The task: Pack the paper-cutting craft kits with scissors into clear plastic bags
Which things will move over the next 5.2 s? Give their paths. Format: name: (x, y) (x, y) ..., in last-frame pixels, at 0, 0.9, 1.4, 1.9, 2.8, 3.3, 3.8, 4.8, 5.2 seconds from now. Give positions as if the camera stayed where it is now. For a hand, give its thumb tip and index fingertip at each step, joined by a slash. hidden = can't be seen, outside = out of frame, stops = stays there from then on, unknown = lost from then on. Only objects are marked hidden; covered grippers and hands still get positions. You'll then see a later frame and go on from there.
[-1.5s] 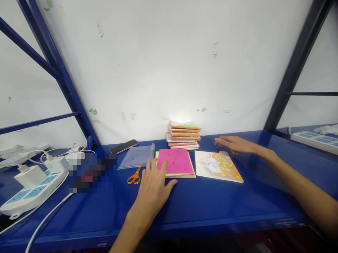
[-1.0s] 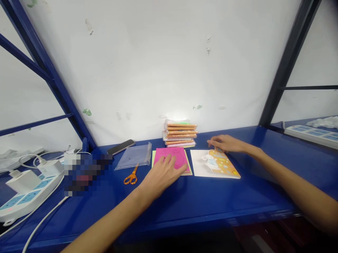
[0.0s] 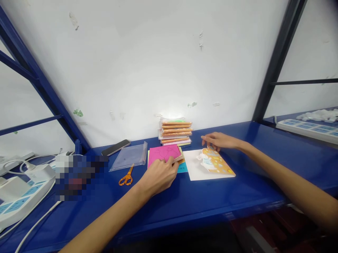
stack of colored craft paper with pink top sheet: (165, 157) (167, 157) (167, 156) (166, 154) (183, 165) (185, 167) (177, 163) (177, 167) (151, 153)
orange and white rabbit cover card: (210, 164) (211, 162) (209, 157) (209, 161) (202, 165) (201, 165) (193, 159) (188, 169) (160, 155)
left hand: (172, 170)/(173, 167) (176, 169)/(176, 165) (180, 170)/(178, 161) (170, 165)/(175, 160) (190, 187)/(197, 179) (178, 172)/(171, 161) (172, 162)/(165, 154) (183, 172)/(170, 154) (153, 157)/(146, 150)
right hand: (200, 138)/(204, 147) (206, 146)/(211, 149) (211, 143)/(214, 145) (215, 147)/(221, 150) (194, 148)/(200, 151) (201, 157)/(201, 149) (198, 161)/(193, 148) (186, 165)/(185, 156) (175, 158)/(171, 145)

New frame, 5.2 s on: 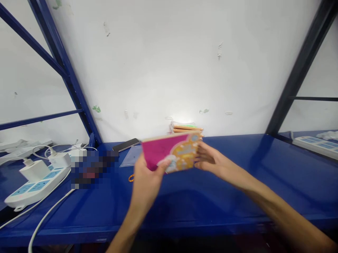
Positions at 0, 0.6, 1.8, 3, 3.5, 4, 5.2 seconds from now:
stack of colored craft paper with pink top sheet: (166, 153) (80, 137) (143, 145) (128, 145) (147, 168) (163, 172) (170, 159)
orange and white rabbit cover card: (181, 155) (112, 129) (168, 145) (168, 144) (183, 159) (175, 164) (180, 154)
clear plastic bag: (132, 157) (144, 154) (203, 179) (189, 167) (193, 171) (195, 169) (195, 168)
left hand: (170, 157)/(162, 149) (107, 140)/(92, 130) (155, 154)/(142, 142) (150, 155)/(139, 150) (156, 159)/(143, 166) (158, 164)/(152, 166) (159, 163)/(157, 157)
right hand: (190, 160)/(185, 148) (156, 145)/(160, 150) (209, 143)/(206, 147) (206, 160)/(199, 149) (204, 162)/(198, 150) (206, 159)/(199, 156) (210, 150)/(194, 156)

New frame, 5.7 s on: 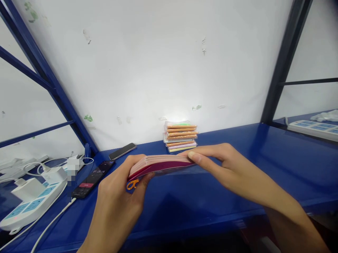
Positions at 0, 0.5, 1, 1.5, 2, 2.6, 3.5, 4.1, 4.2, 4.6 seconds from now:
stack of colored craft paper with pink top sheet: (160, 165) (155, 146) (173, 137) (178, 167) (178, 170) (179, 170) (180, 174) stops
orange and white rabbit cover card: (170, 167) (164, 162) (171, 157) (179, 181) (178, 183) (179, 182) (176, 186) stops
clear plastic bag: (182, 169) (181, 171) (172, 178) (178, 170) (178, 172) (179, 172) stops
small orange scissors: (133, 184) (133, 184) (133, 184) (133, 184) (135, 179) (125, 182) (162, 171) (160, 171) (161, 171) (168, 173)
left hand: (152, 170)/(150, 159) (138, 162)/(108, 140) (152, 159)/(151, 153) (144, 159)/(144, 158) (136, 183)/(135, 181) (131, 188)/(128, 173) (156, 174)/(163, 168) (157, 171)/(162, 159) (159, 172)/(165, 158) (163, 175)/(175, 161)
right hand: (191, 156)/(176, 159) (180, 160)/(177, 159) (183, 152)/(175, 146) (182, 156)/(180, 155) (184, 143)/(178, 148) (185, 141)/(179, 152) (182, 147)/(185, 163) (180, 147)/(183, 162) (180, 148)/(185, 163) (181, 148)/(182, 162)

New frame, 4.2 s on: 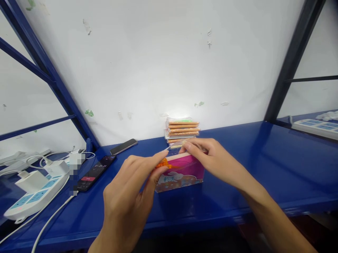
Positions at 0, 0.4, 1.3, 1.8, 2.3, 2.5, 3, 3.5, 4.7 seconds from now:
stack of colored craft paper with pink top sheet: (182, 170) (183, 169) (184, 169) (180, 168) (175, 166) (174, 166) (174, 167) (174, 169) (173, 170)
clear plastic bag: (180, 171) (181, 170) (180, 168) (179, 168) (175, 168) (174, 167) (174, 169) (174, 171) (173, 173)
small orange scissors: (165, 164) (172, 167) (176, 168) (176, 177) (170, 175) (170, 174) (167, 175) (168, 178) (168, 181)
left hand: (161, 167)/(168, 153) (164, 170)/(178, 157) (162, 171)/(182, 157) (164, 173)/(178, 162) (160, 158)/(159, 154) (158, 156)/(158, 150) (155, 156)/(154, 146) (152, 157)/(154, 150) (155, 166)/(154, 164)
right hand: (182, 143)/(186, 159) (183, 144)/(184, 158) (183, 143)/(188, 159) (184, 142)/(188, 158) (185, 149)/(182, 146) (191, 152)/(185, 143) (192, 155)/(195, 158) (191, 155)/(193, 158) (195, 157)/(181, 149)

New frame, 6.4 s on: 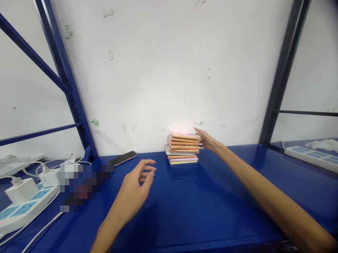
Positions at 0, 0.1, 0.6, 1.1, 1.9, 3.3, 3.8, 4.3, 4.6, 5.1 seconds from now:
stack of colored craft paper with pink top sheet: (184, 135) (184, 135) (184, 135) (184, 135) (184, 135) (184, 135) (197, 134) (182, 159) (181, 171) (184, 172)
orange and white rabbit cover card: (186, 138) (186, 138) (186, 138) (186, 138) (186, 138) (186, 138) (197, 138) (188, 165) (186, 177) (192, 177)
clear plastic bag: (184, 135) (184, 135) (184, 135) (184, 135) (184, 135) (184, 135) (198, 135) (185, 160) (184, 172) (187, 173)
small orange scissors: hidden hidden hidden hidden hidden hidden (196, 135) (185, 161) (184, 173) (188, 174)
left hand: (154, 171)/(155, 164) (160, 170)/(157, 161) (177, 152)/(172, 147) (169, 155)/(168, 151) (165, 162)/(160, 156) (162, 167)/(160, 159) (162, 158)/(156, 152) (173, 156)/(173, 150) (174, 170)/(172, 159) (178, 168)/(172, 163)
right hand: (194, 128)/(190, 134) (196, 128)/(190, 135) (188, 147)/(185, 140) (194, 152)/(193, 142) (201, 156)/(202, 151) (196, 144)/(192, 134) (210, 136)/(209, 133) (198, 151)/(198, 153) (197, 163)/(192, 160) (199, 150)/(191, 152)

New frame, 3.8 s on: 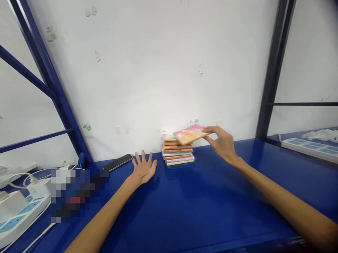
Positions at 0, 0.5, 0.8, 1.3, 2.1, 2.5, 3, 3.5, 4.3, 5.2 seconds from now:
stack of colored craft paper with pink top sheet: (190, 134) (176, 161) (175, 172) (178, 174) (177, 166) (180, 162) (183, 161) (170, 167) (167, 174) (148, 168)
orange and white rabbit cover card: (190, 137) (182, 166) (181, 179) (187, 178) (185, 169) (190, 164) (192, 163) (179, 167) (176, 174) (213, 180)
clear plastic bag: (191, 134) (178, 162) (177, 174) (180, 175) (179, 167) (183, 163) (185, 161) (193, 165) (234, 168) (234, 168)
small orange scissors: (189, 134) (179, 162) (179, 175) (183, 176) (181, 172) (185, 166) (187, 164) (177, 171) (174, 211) (174, 211)
left hand: (157, 160)/(151, 153) (166, 158)/(167, 151) (168, 172)/(166, 161) (171, 170)/(167, 165) (160, 162)/(164, 160) (160, 159)/(161, 151) (169, 163)/(171, 165) (163, 168)/(165, 167) (159, 176)/(162, 171) (138, 170)/(144, 165)
right hand: (204, 134)/(203, 132) (192, 151)/(192, 153) (192, 163)/(186, 160) (193, 150)/(185, 152) (184, 164)/(182, 165) (189, 157)/(187, 159) (191, 152)/(189, 157) (189, 158)/(189, 165) (218, 141)/(225, 148) (215, 171)/(223, 172)

